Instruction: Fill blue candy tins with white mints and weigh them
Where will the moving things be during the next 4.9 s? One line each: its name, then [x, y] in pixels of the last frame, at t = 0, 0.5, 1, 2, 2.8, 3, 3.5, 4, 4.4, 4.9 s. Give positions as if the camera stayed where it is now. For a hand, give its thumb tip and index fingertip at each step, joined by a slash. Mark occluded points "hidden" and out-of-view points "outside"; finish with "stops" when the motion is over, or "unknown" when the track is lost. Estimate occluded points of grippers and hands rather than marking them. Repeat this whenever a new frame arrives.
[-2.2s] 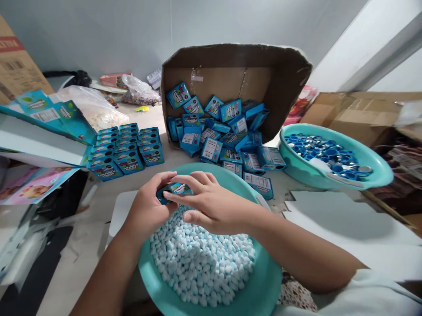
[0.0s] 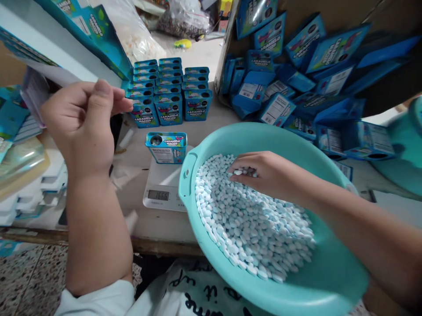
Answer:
blue candy tin: [166, 147] [167, 147] [202, 137] [202, 137] [197, 139] [202, 144] [199, 138] [200, 145] [174, 138] [163, 148]
left hand: [113, 87]/[126, 94] [163, 157]/[167, 139] [192, 152]/[217, 143] [195, 156]/[221, 153] [191, 157]/[219, 148] [194, 158]/[221, 151] [197, 153]/[218, 147] [191, 152]/[211, 139] [168, 143]/[172, 127] [163, 152]/[161, 121]
right hand: [229, 175]/[227, 178] [229, 177]/[227, 175] [229, 183]/[226, 176] [227, 182]/[222, 175] [230, 176]/[221, 167] [227, 170]/[216, 160] [226, 169]/[213, 162] [238, 172]/[216, 167] [228, 185]/[217, 174] [226, 190]/[213, 174]

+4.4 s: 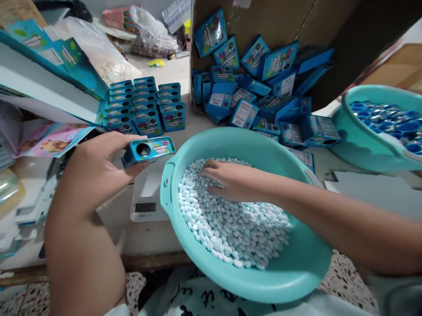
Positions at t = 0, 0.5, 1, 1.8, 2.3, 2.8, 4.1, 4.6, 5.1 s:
blue candy tin: [149, 151] [142, 160] [140, 161] [140, 161] [145, 157] [163, 143] [155, 125] stops
left hand: [144, 156]/[146, 141] [143, 164]/[138, 136] [86, 122]/[104, 120] [117, 132]/[126, 135] [148, 160]/[146, 143] [168, 121]/[162, 110] [185, 127]/[186, 97] [184, 120]/[185, 91] [183, 117]/[183, 89]
right hand: [209, 187]/[199, 177] [208, 191]/[195, 178] [208, 191]/[201, 185] [210, 189]/[209, 189] [210, 190]/[210, 191] [215, 197]/[214, 191] [220, 200]/[210, 190] [218, 201]/[207, 186] [217, 203]/[206, 187]

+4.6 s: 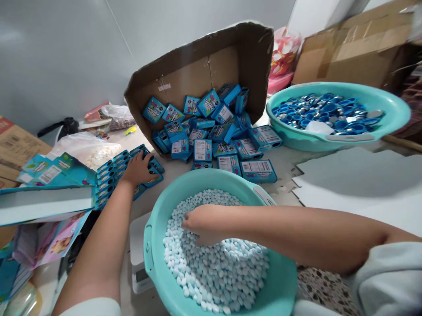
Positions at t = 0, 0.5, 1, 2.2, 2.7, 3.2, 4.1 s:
blue candy tin: [202, 150] [202, 150] [202, 150] [202, 150] [202, 150] [199, 149] [175, 183]
left hand: [158, 175]/[151, 153] [157, 172]/[150, 152] [156, 168]/[149, 149] [150, 148]/[148, 143] [117, 157]/[117, 141] outside [146, 283]/[103, 269]
right hand: [197, 245]/[187, 231] [198, 246]/[188, 231] [197, 246]/[188, 232] [197, 248]/[187, 229] [198, 245]/[188, 231] [201, 163]/[192, 140] [183, 192]/[168, 160]

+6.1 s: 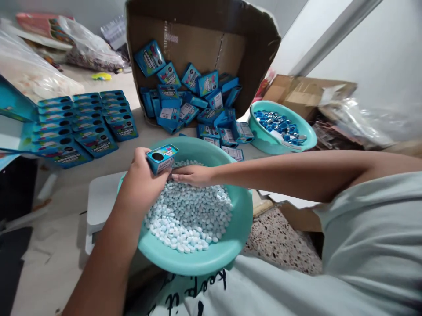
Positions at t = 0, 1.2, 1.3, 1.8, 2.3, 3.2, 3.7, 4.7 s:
blue candy tin: [162, 160] [159, 158] [162, 161] [169, 171] [176, 182] [178, 179] stops
handful of white mints: hidden [178, 192] [185, 189] [190, 143] [188, 147] [185, 149] [186, 151] [173, 164]
left hand: [168, 170]/[153, 158] [165, 168]/[151, 155] [164, 172]/[153, 157] [167, 180]/[163, 170] [180, 186]/[180, 166] [179, 183]/[177, 164] [176, 181]/[179, 160] [176, 183]/[180, 165]
right hand: [169, 178]/[167, 181] [172, 173]/[158, 185] [178, 168]/[164, 175] [187, 119]/[182, 121] [186, 123]/[183, 132] [193, 111]/[185, 133] [198, 104]/[187, 132] [186, 120]/[192, 146]

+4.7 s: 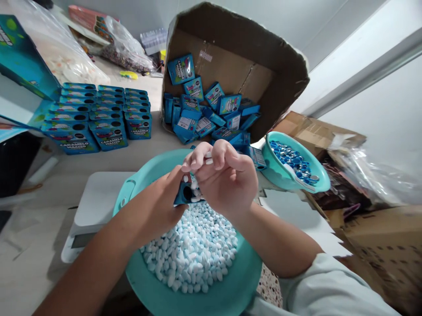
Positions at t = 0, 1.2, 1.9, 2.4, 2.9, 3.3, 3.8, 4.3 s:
blue candy tin: [186, 192] [167, 169] [173, 181] [177, 193] [180, 188] stops
handful of white mints: [196, 183] [173, 156] hidden hidden hidden hidden hidden hidden
handful of white mints: hidden [155, 217] [194, 196] [197, 180] [195, 179] [191, 182] [188, 185] [189, 187]
left hand: [183, 199]/[192, 179] [169, 176]/[160, 141] [176, 188]/[178, 161] [180, 199]/[189, 182] [182, 197]/[188, 172] [185, 198]/[182, 150] [187, 199]/[183, 149] [191, 200]/[183, 151]
right hand: [229, 139]/[219, 166] [151, 229]/[144, 202] [181, 208]/[177, 203] [178, 190]/[180, 184] [169, 199]/[178, 183] [163, 200]/[176, 183] [162, 202]/[170, 185] [159, 215]/[165, 174]

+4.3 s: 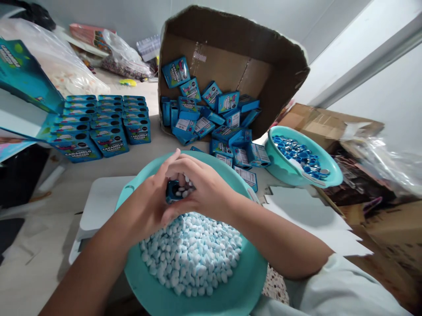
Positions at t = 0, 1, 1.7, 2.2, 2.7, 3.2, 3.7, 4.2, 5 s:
blue candy tin: [177, 190] [169, 177] [170, 179] [173, 176] [172, 178] [174, 181] [175, 176] [99, 148] [87, 189]
handful of white mints: [185, 188] [172, 171] [171, 173] [178, 169] [177, 174] hidden hidden hidden hidden
left hand: [189, 201]/[179, 153] [173, 184]/[170, 153] [176, 183]/[174, 166] [175, 184]/[171, 165] [175, 185]/[168, 153] [177, 186]/[172, 152] [180, 184]/[165, 149] [125, 155]/[74, 106] outside
right hand: [156, 217]/[161, 177] [178, 171]/[179, 170] [173, 177]/[170, 172] [186, 160]/[185, 166] [185, 165]/[178, 173] [174, 172]/[168, 178] [193, 155]/[178, 162] [199, 146]/[185, 152] [186, 144]/[182, 123]

